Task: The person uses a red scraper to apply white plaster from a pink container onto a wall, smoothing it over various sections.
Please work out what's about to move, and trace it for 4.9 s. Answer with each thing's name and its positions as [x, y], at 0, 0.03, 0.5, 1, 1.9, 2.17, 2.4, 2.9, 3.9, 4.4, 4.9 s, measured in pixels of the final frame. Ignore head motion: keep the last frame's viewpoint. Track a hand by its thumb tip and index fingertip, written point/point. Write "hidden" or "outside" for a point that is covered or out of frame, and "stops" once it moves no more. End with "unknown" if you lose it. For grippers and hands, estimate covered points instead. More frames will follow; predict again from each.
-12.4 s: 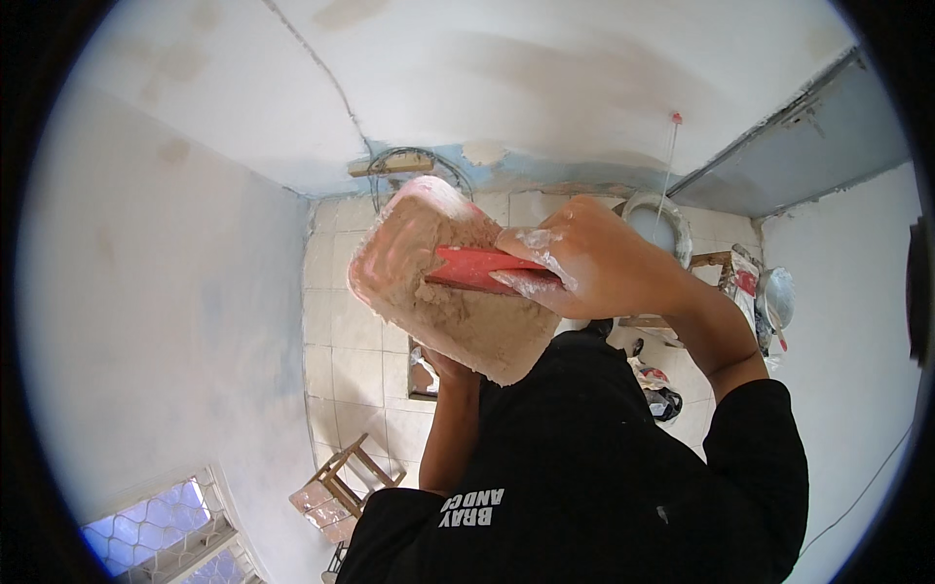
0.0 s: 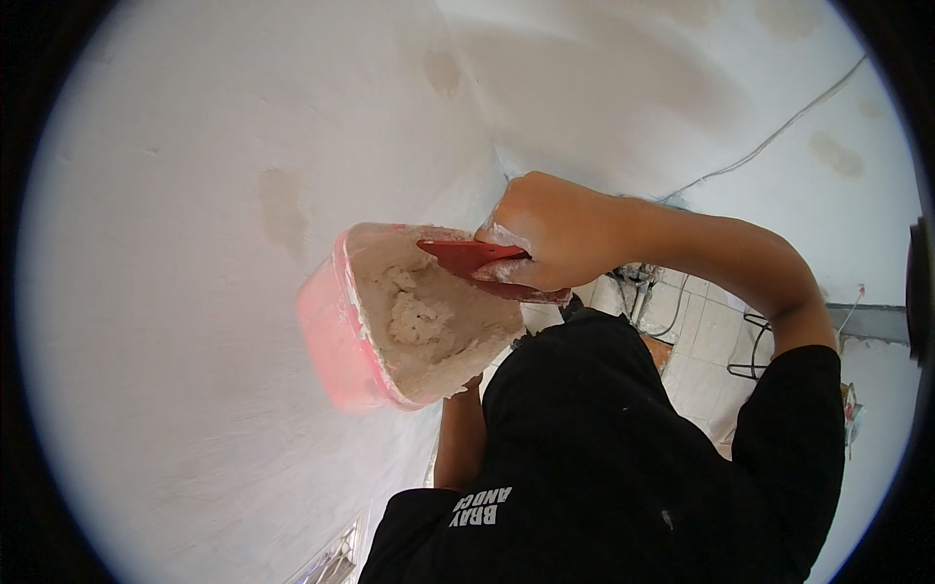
pink plaster container: hidden hidden hidden hidden [402, 295] [404, 296] [425, 289] [403, 283] [397, 296] [429, 303] [423, 298]
red plastic scraper: [482, 266] [483, 266] [462, 259] [426, 282] [395, 293] [435, 344] [451, 266] [469, 224] [491, 223] [495, 225] [499, 225]
right hand: [498, 276]/[502, 251] [496, 271]/[506, 250] [518, 265]/[510, 244] [478, 287]/[481, 275] [450, 290]/[458, 278] [490, 334]/[486, 327] [484, 289]/[482, 262] [468, 208]/[475, 191] [497, 213]/[487, 206] [487, 208]/[484, 210] [495, 208]/[492, 209]

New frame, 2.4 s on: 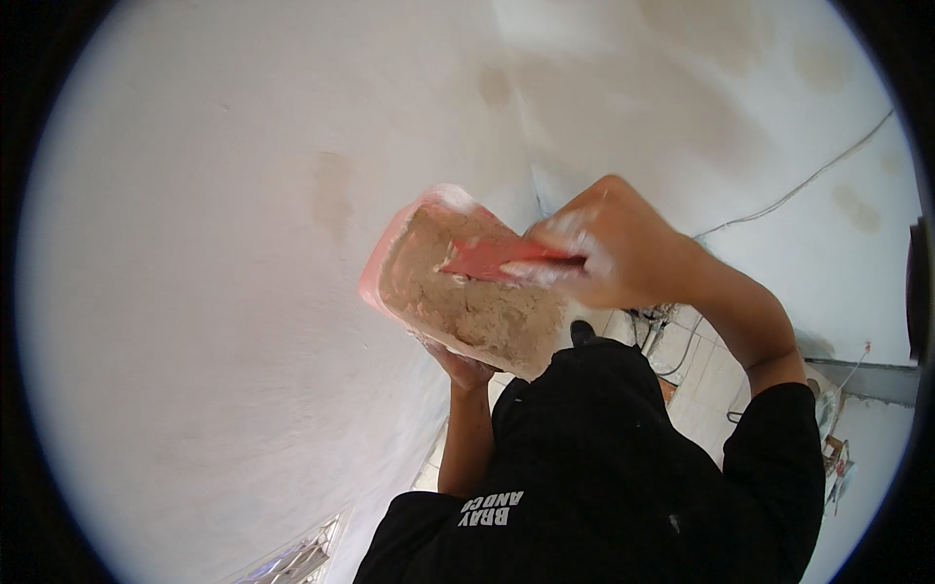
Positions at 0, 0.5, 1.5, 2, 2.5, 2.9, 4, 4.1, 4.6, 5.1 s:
pink plaster container: [465, 285] [445, 276] [439, 287] [466, 299] [460, 294] [457, 322] [448, 345] [441, 353] [433, 396] [373, 477]
red plastic scraper: [504, 260] [523, 227] [538, 232] [541, 234] [543, 236] [528, 241] [506, 245] [503, 248] [480, 250] hidden
left hand: [432, 336]/[427, 284] [407, 319]/[423, 270] [405, 325]/[426, 281] [433, 330]/[459, 288] [440, 326]/[464, 285] [440, 355]/[457, 306] [436, 395]/[451, 330] [436, 399]/[453, 335] [422, 440]/[432, 392] [360, 514]/[373, 472]
right hand: [530, 283]/[530, 261] [526, 212]/[530, 200] [544, 223]/[534, 217] [538, 217]/[532, 219] [542, 219]/[537, 221] [528, 214]/[516, 218] [506, 215]/[491, 225] [504, 216]/[490, 226] [511, 217]/[479, 215] unknown

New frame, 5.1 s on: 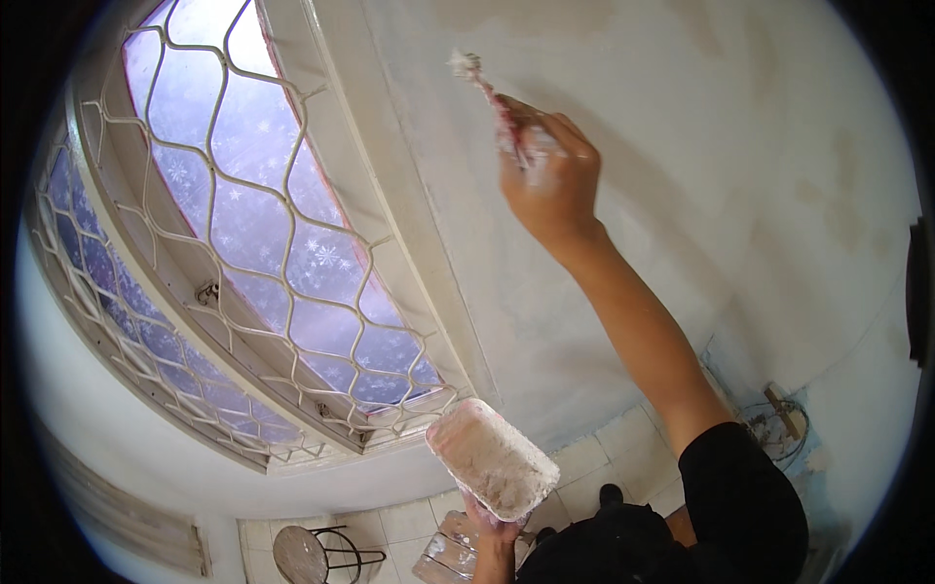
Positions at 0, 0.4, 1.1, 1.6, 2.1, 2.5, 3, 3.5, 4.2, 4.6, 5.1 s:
red plastic scraper: [500, 111] [463, 140] [496, 119] [478, 156] [502, 208] [502, 135] [519, 146] [480, 126] [515, 199] [492, 129] [519, 209]
right hand: [510, 130]/[507, 106] [459, 167]/[454, 138] [531, 147]/[503, 117] [496, 178]/[475, 157] [521, 228]/[499, 208] [510, 118]/[513, 121] [521, 133]/[531, 142] [497, 145]/[483, 123] [520, 219]/[511, 196] [509, 155]/[494, 125] [530, 232]/[512, 210]

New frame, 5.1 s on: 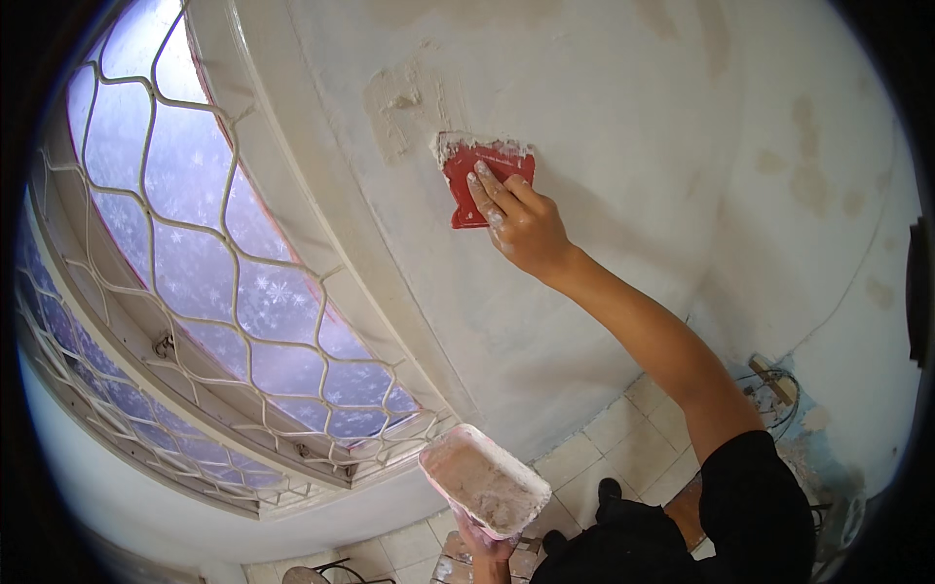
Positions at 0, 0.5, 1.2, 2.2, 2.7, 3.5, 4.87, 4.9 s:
pink plaster container: [484, 480] [481, 485] [506, 456] hidden hidden [504, 453] [481, 472] [482, 472]
red plastic scraper: [485, 177] [508, 137] [526, 390] [587, 380] [626, 364] [616, 367] [459, 169] [459, 169]
left hand: [453, 507]/[480, 479] [449, 511]/[475, 483] [465, 491]/[494, 454] unknown
right hand: [498, 205]/[477, 177] [516, 119]/[511, 126] [557, 392]/[537, 396] [613, 387]/[594, 385] [646, 370]/[631, 365] [629, 352]/[622, 338] [484, 192]/[456, 177] [487, 190]/[456, 177]

